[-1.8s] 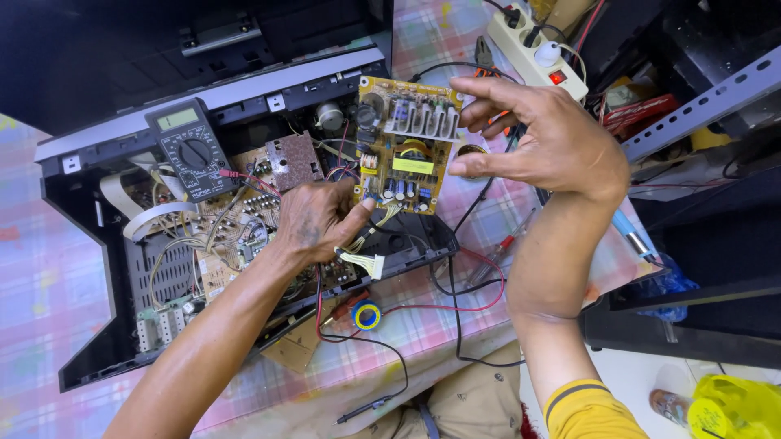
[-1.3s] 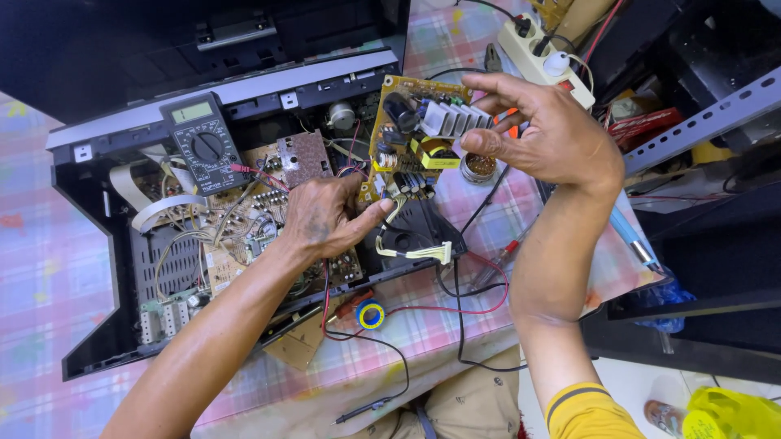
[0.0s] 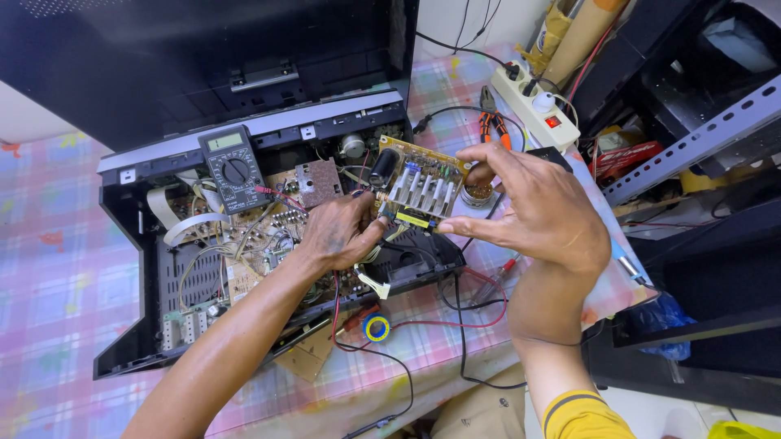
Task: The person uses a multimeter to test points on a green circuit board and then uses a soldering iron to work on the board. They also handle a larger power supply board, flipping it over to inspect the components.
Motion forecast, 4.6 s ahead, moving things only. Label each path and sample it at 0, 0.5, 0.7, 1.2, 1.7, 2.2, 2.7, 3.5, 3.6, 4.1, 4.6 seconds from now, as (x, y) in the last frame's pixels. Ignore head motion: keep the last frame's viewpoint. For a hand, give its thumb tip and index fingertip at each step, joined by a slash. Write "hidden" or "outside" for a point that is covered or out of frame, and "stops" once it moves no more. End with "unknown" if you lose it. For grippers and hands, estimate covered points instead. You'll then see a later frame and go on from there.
green and tan power supply circuit board: (419, 185) (421, 195) (418, 198) (414, 208) (415, 201) (420, 196) (419, 188) (411, 203) (404, 207) (368, 238) (354, 242)
left hand: (385, 219)/(364, 224) (383, 212)/(361, 209) (383, 212)/(360, 207) (385, 212)/(365, 199) (365, 211)/(355, 185) (374, 202)/(346, 196) (376, 204)/(344, 206) (394, 234)/(355, 195) (391, 235)/(350, 195) (367, 191)/(362, 180) (366, 196)/(364, 183)
right hand: (445, 233)/(463, 161) (473, 227)/(464, 156) (467, 231)/(458, 165) (456, 255)/(441, 180) (459, 245)/(436, 173) (479, 213)/(455, 172) (472, 192)/(450, 164) (472, 210)/(434, 186) (456, 221)/(421, 193) (364, 307)/(368, 273) (344, 328)/(349, 271)

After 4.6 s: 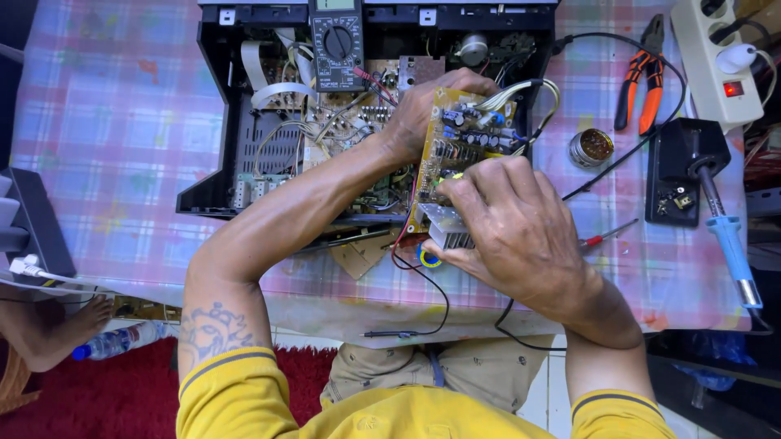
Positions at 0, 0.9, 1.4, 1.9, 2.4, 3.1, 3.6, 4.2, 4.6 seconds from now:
green and tan power supply circuit board: (460, 159) (459, 158) (457, 161) (459, 168) (461, 175) (464, 175) (463, 175) (468, 180) (513, 211)
left hand: (486, 110)/(491, 92) (482, 118)/(496, 96) (483, 120)/(500, 93) (485, 116)/(502, 89) (488, 123)/(503, 90) (486, 126)/(503, 88) (485, 127)/(503, 86) (486, 151)/(505, 85) (483, 202)/(508, 149)
right hand: (423, 244)/(451, 189) (403, 252)/(435, 181) (414, 270)/(435, 141) (433, 265)/(445, 133) (457, 269)/(458, 140) (496, 215)/(520, 111) (460, 242)/(474, 184) (489, 217)/(470, 180) (522, 229)/(534, 203)

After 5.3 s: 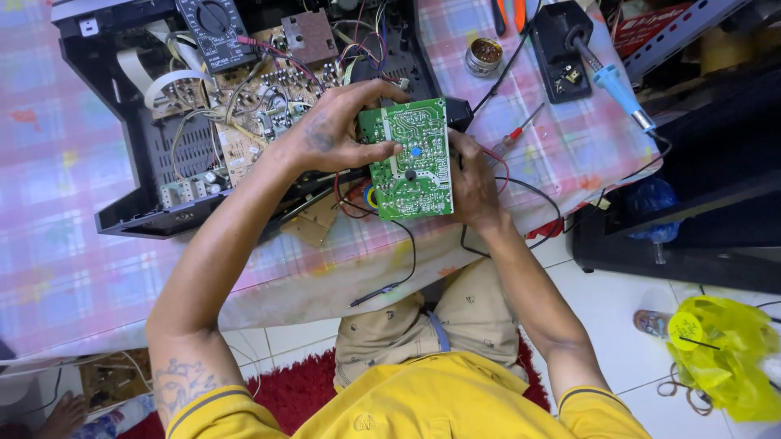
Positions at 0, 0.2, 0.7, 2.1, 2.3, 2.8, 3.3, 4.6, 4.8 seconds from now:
green and tan power supply circuit board: (408, 160) (410, 160) (414, 160) (432, 133) (432, 134) (440, 143) stops
blue-handled soldering iron: (608, 79) (608, 79) (608, 79) (608, 79) (608, 79) (608, 79) (608, 79) (573, 212) (518, 238)
black and yellow desoldering pump: (305, 202) (305, 202) (305, 202) (305, 202) (305, 202) (305, 202) (305, 202) (336, 295) (407, 320)
left hand: (401, 148)/(408, 100) (406, 152)/(416, 105) (398, 124)/(407, 104) (412, 93)/(415, 74) (406, 99)/(404, 60) (360, 230)/(349, 205) (382, 245)/(383, 235) (350, 301)/(354, 266) (416, 327)/(427, 307)
right hand: (417, 176)/(436, 138) (417, 208)/(438, 144) (420, 217)/(456, 159) (443, 195)/(472, 144) (439, 204)/(479, 149) (599, 172)/(636, 146) (441, 226)/(446, 197) (569, 226)/(593, 214) (516, 249)/(529, 230)

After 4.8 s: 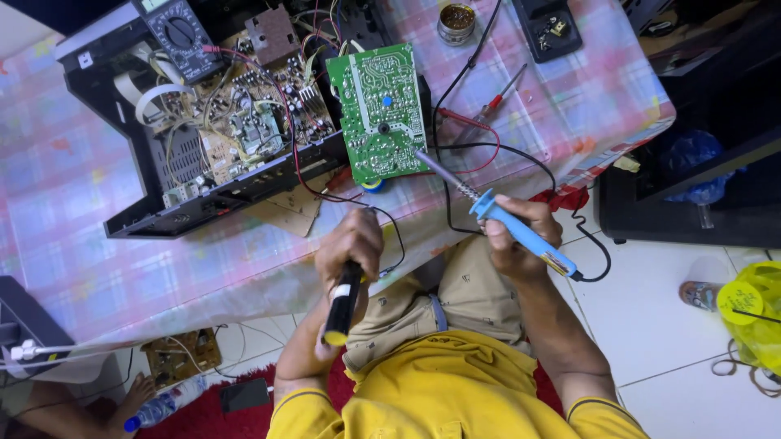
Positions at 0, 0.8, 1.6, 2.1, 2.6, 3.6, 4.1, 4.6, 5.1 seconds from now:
green and tan power supply circuit board: (379, 113) (379, 113) (386, 152) (340, 115) (331, 126) stops
blue-handled soldering iron: (488, 207) (474, 208) (463, 145) (427, 85) (408, 97) (471, 168) (459, 199) (451, 188) (428, 201)
black and yellow desoldering pump: (345, 296) (311, 226) (355, 173) (295, 139) (290, 143) (252, 166) (273, 287) (264, 276) (265, 165)
left hand: (350, 303)/(378, 283) (290, 248)/(339, 221) (354, 176)/(350, 155) (321, 139)/(313, 140) (308, 143)/(298, 149) (257, 191)/(262, 159) (285, 314)/(317, 295) (273, 284)/(303, 291) (258, 176)/(287, 160)
right hand: (483, 219)/(497, 198) (477, 218)/(482, 198) (422, 181)/(451, 146) (392, 129)/(415, 89) (382, 149)/(400, 105) (463, 208)/(471, 173) (477, 209)/(471, 179) (471, 198)/(464, 172) (446, 217)/(443, 193)

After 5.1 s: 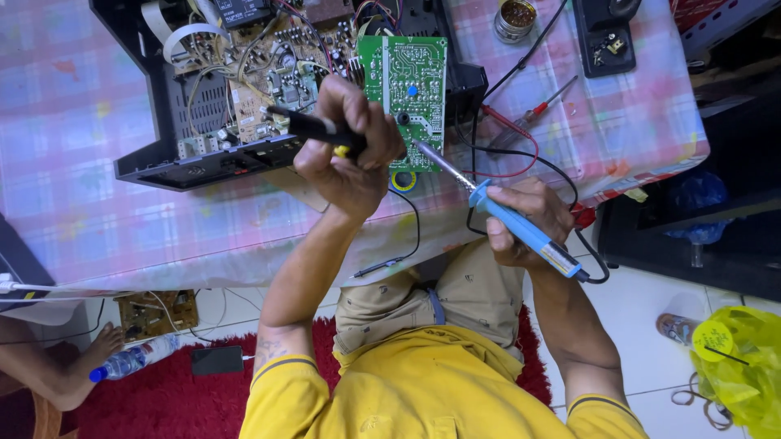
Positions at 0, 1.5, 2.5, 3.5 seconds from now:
blue-handled soldering iron: (483, 198) (484, 200) (529, 204) (486, 203)
black and yellow desoldering pump: (327, 130) (374, 86) (354, 177) (312, 225)
left hand: (330, 141)/(356, 129) (372, 84)/(399, 88) (352, 194)/(391, 150) (317, 231)/(344, 238)
right hand: (494, 217)/(494, 192) (494, 224)/(490, 198) (535, 226)/(538, 202) (499, 220)/(494, 200)

